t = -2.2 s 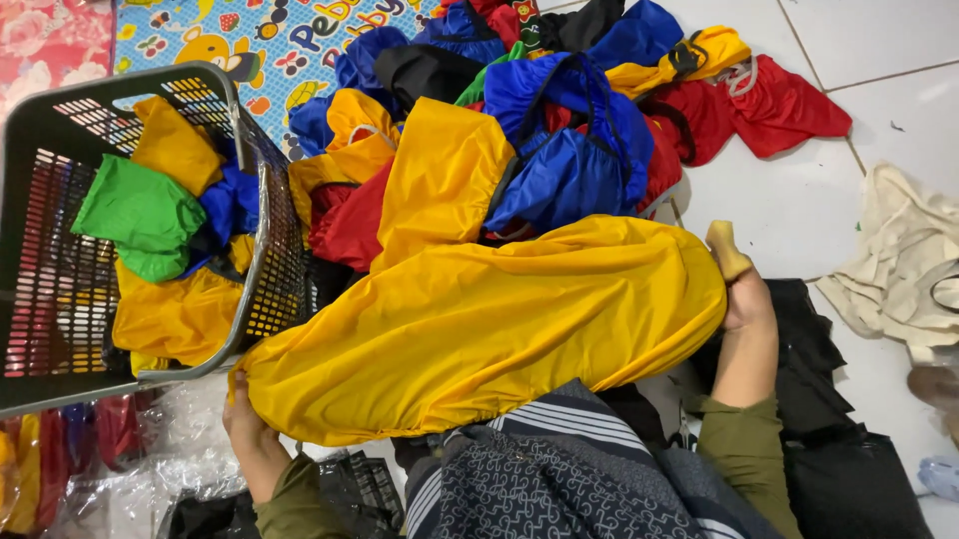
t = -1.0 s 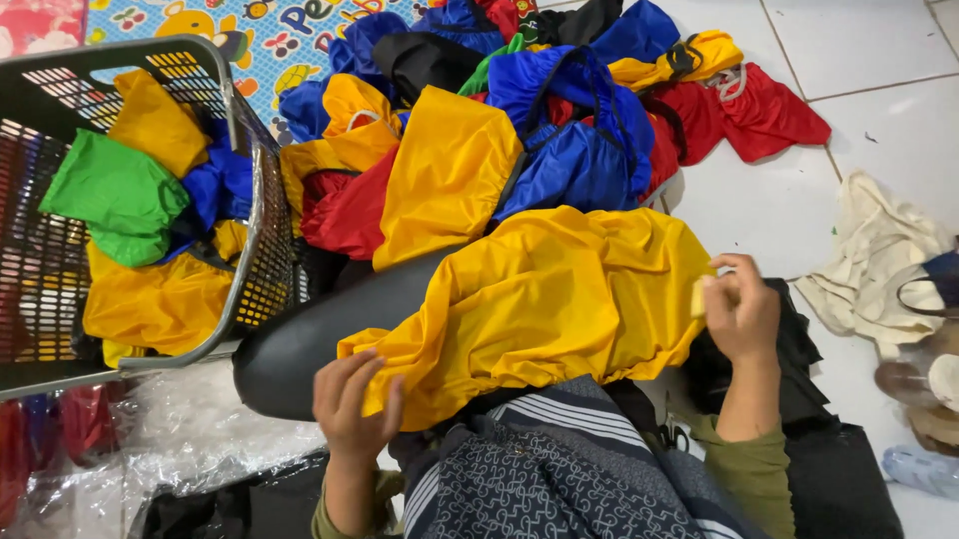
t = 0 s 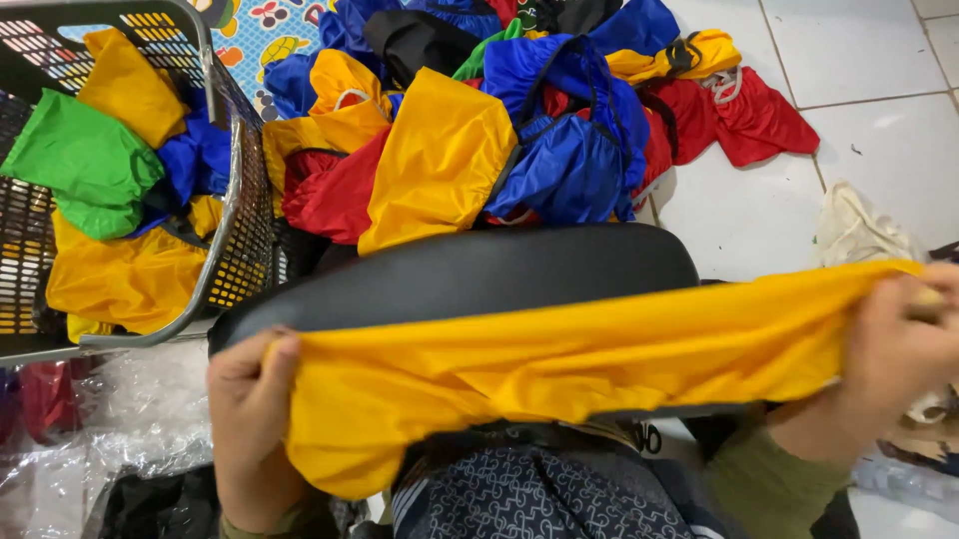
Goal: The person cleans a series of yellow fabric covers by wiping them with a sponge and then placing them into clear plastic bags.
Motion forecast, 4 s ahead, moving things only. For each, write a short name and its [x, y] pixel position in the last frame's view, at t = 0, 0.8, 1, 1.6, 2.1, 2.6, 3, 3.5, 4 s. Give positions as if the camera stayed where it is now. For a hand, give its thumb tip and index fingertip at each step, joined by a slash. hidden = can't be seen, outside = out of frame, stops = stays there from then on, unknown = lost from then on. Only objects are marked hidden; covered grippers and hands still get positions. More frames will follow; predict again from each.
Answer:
yellow fabric seat cover with dark trim: [569, 359] [462, 306] [468, 287] [494, 114] [443, 225] [458, 288] [453, 284] [465, 285] [469, 304]
yellow sponge: [681, 285] [632, 266] hidden hidden hidden hidden [667, 341] [687, 345] [714, 311]
left hand: [300, 340]/[297, 380] [332, 393]/[343, 374] [234, 359]/[248, 354] [231, 306]/[229, 271] [118, 278]/[127, 301] [289, 400]/[283, 412] [459, 364]/[466, 335] [456, 342]/[469, 330] [553, 381]/[574, 348]

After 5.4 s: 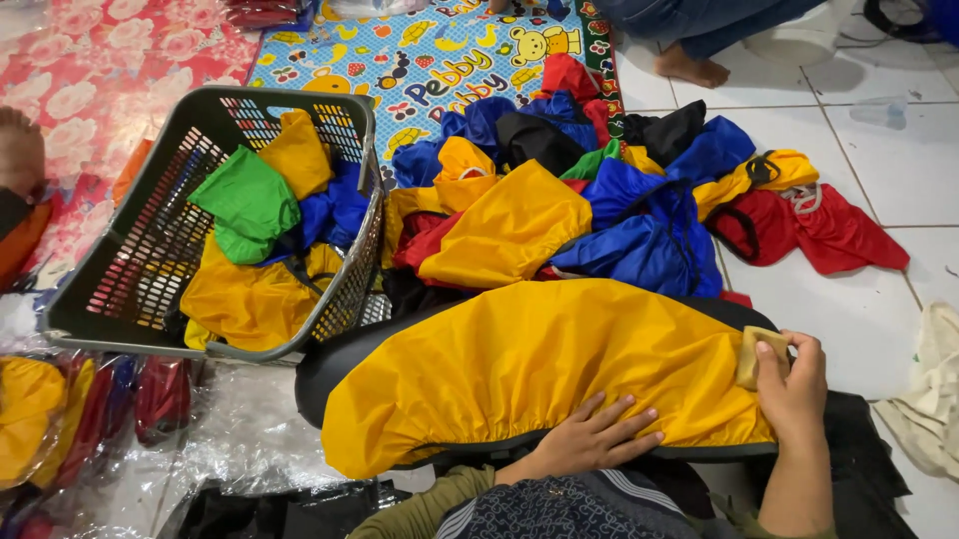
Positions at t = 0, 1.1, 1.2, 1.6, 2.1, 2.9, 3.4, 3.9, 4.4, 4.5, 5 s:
yellow fabric seat cover with dark trim: [542, 367] [570, 348] [571, 351] [567, 348] [556, 341] [569, 352] [574, 346] [569, 347] [571, 356] [581, 341] [573, 347]
yellow sponge: [761, 356] [768, 331] [769, 323] [770, 314] [722, 308] [678, 292] [646, 287] [674, 312] [577, 307] [537, 397] [498, 400]
left hand: [635, 437]/[661, 434] [661, 445]/[694, 403] [660, 444]/[693, 400] [650, 437]/[686, 392] [658, 421]/[674, 398] [621, 408]/[617, 401] [619, 416]/[616, 399] [586, 413]/[584, 390] [590, 418]/[586, 397] [595, 425]/[590, 398] [534, 427]/[524, 409]
right hand: [765, 347]/[781, 342] [770, 331]/[787, 322] [756, 336]/[770, 323] [756, 323]/[765, 312] [707, 317]/[725, 311] [666, 303]/[674, 296] [634, 296]/[646, 294] [663, 319]/[673, 310] [579, 322]/[585, 315] [544, 381]/[538, 375] [506, 397]/[503, 383]

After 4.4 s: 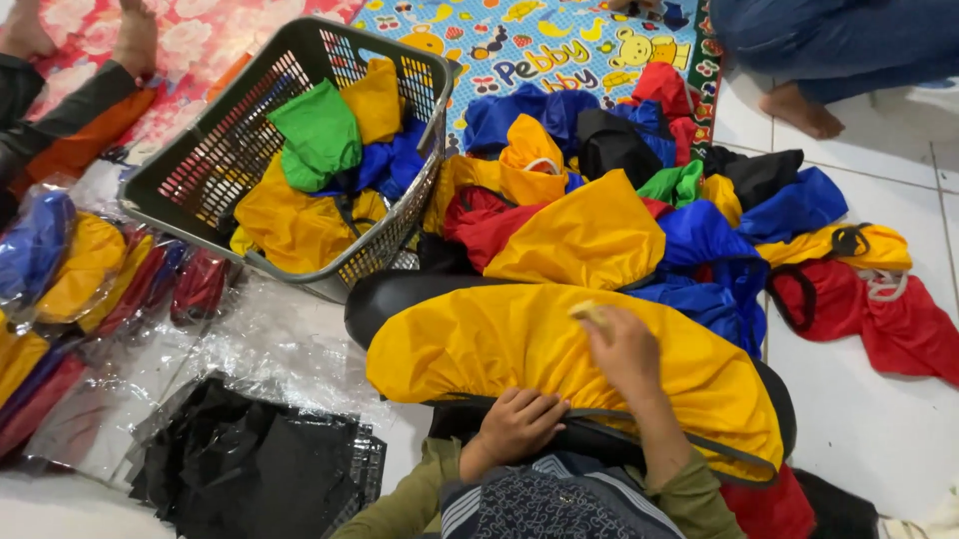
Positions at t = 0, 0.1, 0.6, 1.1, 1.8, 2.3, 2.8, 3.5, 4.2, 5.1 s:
yellow fabric seat cover with dark trim: [566, 359] [581, 349] [573, 352] [578, 354] [597, 357] [669, 213] [574, 343] [573, 352] [554, 351] [565, 347]
yellow sponge: [589, 314] [521, 388] [484, 379] [434, 366] [452, 386] [956, 356] [852, 460] [678, 409] [703, 409] [676, 391]
left hand: [565, 424]/[568, 402] [568, 432]/[572, 405] [510, 415]/[507, 396] [507, 414]/[503, 398] [421, 375]/[410, 367] [532, 321]/[490, 297] [443, 346]/[451, 325] [585, 447]/[609, 417] [589, 419]/[591, 414] [589, 437]/[596, 414]
right hand: [586, 330]/[594, 325] [533, 375]/[529, 368] [492, 378]/[494, 364] [441, 367]/[439, 351] [443, 367]/[461, 361] [802, 282]/[948, 271] [799, 428]/[827, 434] [688, 423]/[699, 421] [699, 404]/[707, 411] [685, 402]/[694, 396]

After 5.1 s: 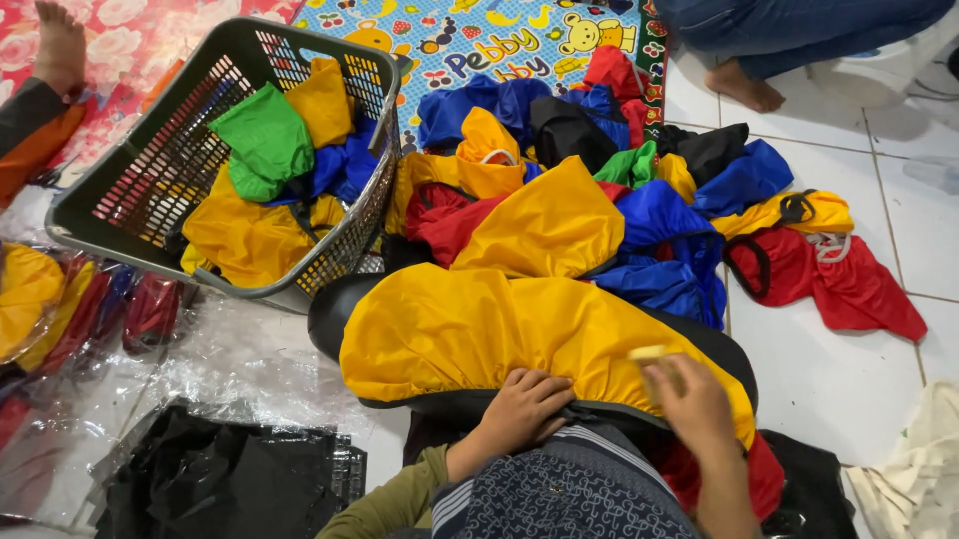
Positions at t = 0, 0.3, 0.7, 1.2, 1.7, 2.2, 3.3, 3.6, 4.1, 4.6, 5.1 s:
yellow fabric seat cover with dark trim: [539, 332] [532, 339] [545, 335] [543, 330] [546, 322] [557, 338] [566, 347] [558, 344] [550, 346] [539, 345] [539, 340]
yellow sponge: [650, 364] [720, 361] [595, 388] [576, 365] [522, 358] [477, 355] [443, 290] [676, 376] [730, 416] [737, 386] [789, 438]
left hand: [570, 418]/[576, 394] [568, 417]/[574, 395] [569, 417]/[572, 397] [569, 420]/[575, 397] [516, 408]/[516, 388] [516, 414]/[516, 391] [503, 406]/[511, 390] [416, 387]/[390, 373] [372, 373]/[357, 367] [435, 349]/[408, 321] [514, 426]/[503, 385]
right hand: [659, 374]/[667, 368] [717, 361]/[728, 368] [597, 387]/[603, 380] [583, 365]/[586, 360] [537, 364]/[532, 350] [489, 353]/[484, 338] [440, 301]/[452, 292] [665, 376]/[681, 368] [735, 411]/[744, 424] [737, 389]/[745, 397] [793, 431]/[797, 454]

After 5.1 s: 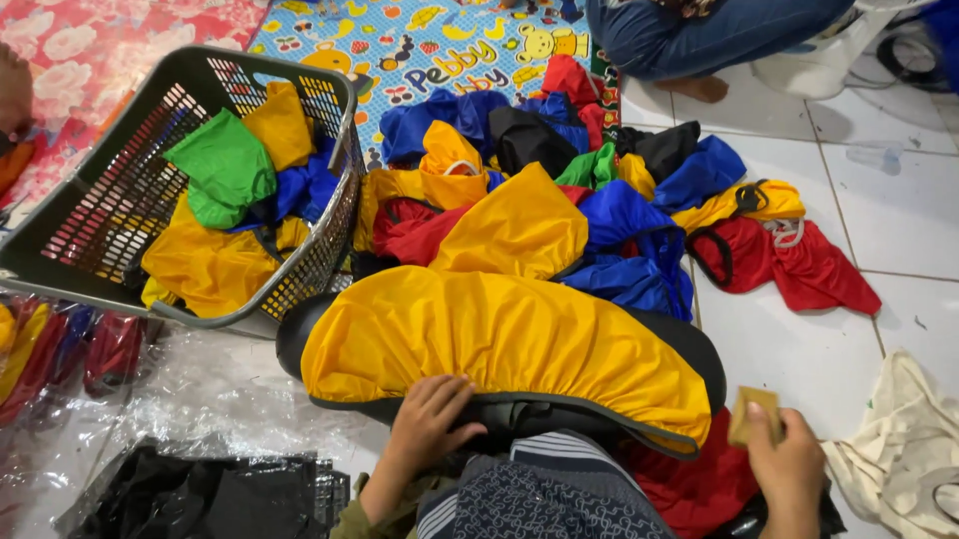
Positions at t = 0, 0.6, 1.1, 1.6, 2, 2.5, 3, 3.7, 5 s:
yellow fabric seat cover with dark trim: [506, 341] [497, 343] [465, 337] [458, 337] [452, 335] [446, 328] [443, 325] [445, 334] [480, 338]
yellow sponge: [754, 415] [701, 394] [712, 394] [569, 397] [552, 363] [521, 354] [517, 336] [511, 308] [554, 383]
left hand: [489, 429]/[475, 388] [656, 450]/[659, 373] [589, 367]/[580, 384] [513, 381]/[503, 348] [545, 419]/[548, 385] [534, 394]/[530, 379] [535, 395]/[531, 380] [530, 398]/[523, 385] [493, 410]/[481, 387]
right hand: [755, 407]/[762, 429] [692, 384]/[704, 381] [714, 398]/[745, 392] [546, 415]/[552, 377] [558, 378]/[538, 350] [538, 344]/[530, 324] [503, 351]/[491, 341] [500, 316]/[500, 297] [533, 387]/[551, 354]

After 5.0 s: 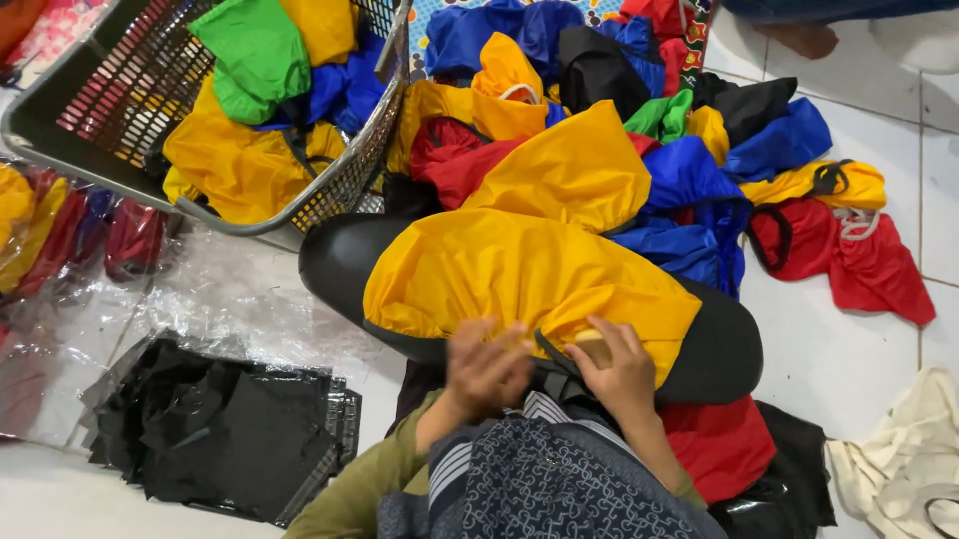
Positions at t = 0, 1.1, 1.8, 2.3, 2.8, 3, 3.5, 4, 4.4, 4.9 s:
yellow fabric seat cover with dark trim: [524, 287] [575, 296] [574, 306] [572, 302] [580, 307] [584, 307] [587, 306] [590, 304] [583, 303] [577, 305]
yellow sponge: [593, 346] [556, 320] [538, 281] [659, 268] [738, 344] [683, 391] [650, 391] [602, 375] [613, 349] [754, 350]
left hand: [528, 364]/[521, 340] [572, 383]/[562, 337] [565, 378]/[559, 331] [563, 377]/[565, 326] [568, 378]/[571, 325] [576, 383]/[581, 335] [608, 413]/[608, 368] [566, 394]/[560, 363] [571, 400]/[578, 361] [553, 369]/[547, 335]
right hand: [570, 346]/[596, 316] [551, 336]/[541, 301] [538, 284]/[544, 272] [642, 277]/[657, 277] [715, 340]/[737, 348] [682, 378]/[687, 380] [637, 381]/[651, 378] [580, 377]/[594, 378] [605, 345]/[600, 334] [764, 334]/[772, 330]

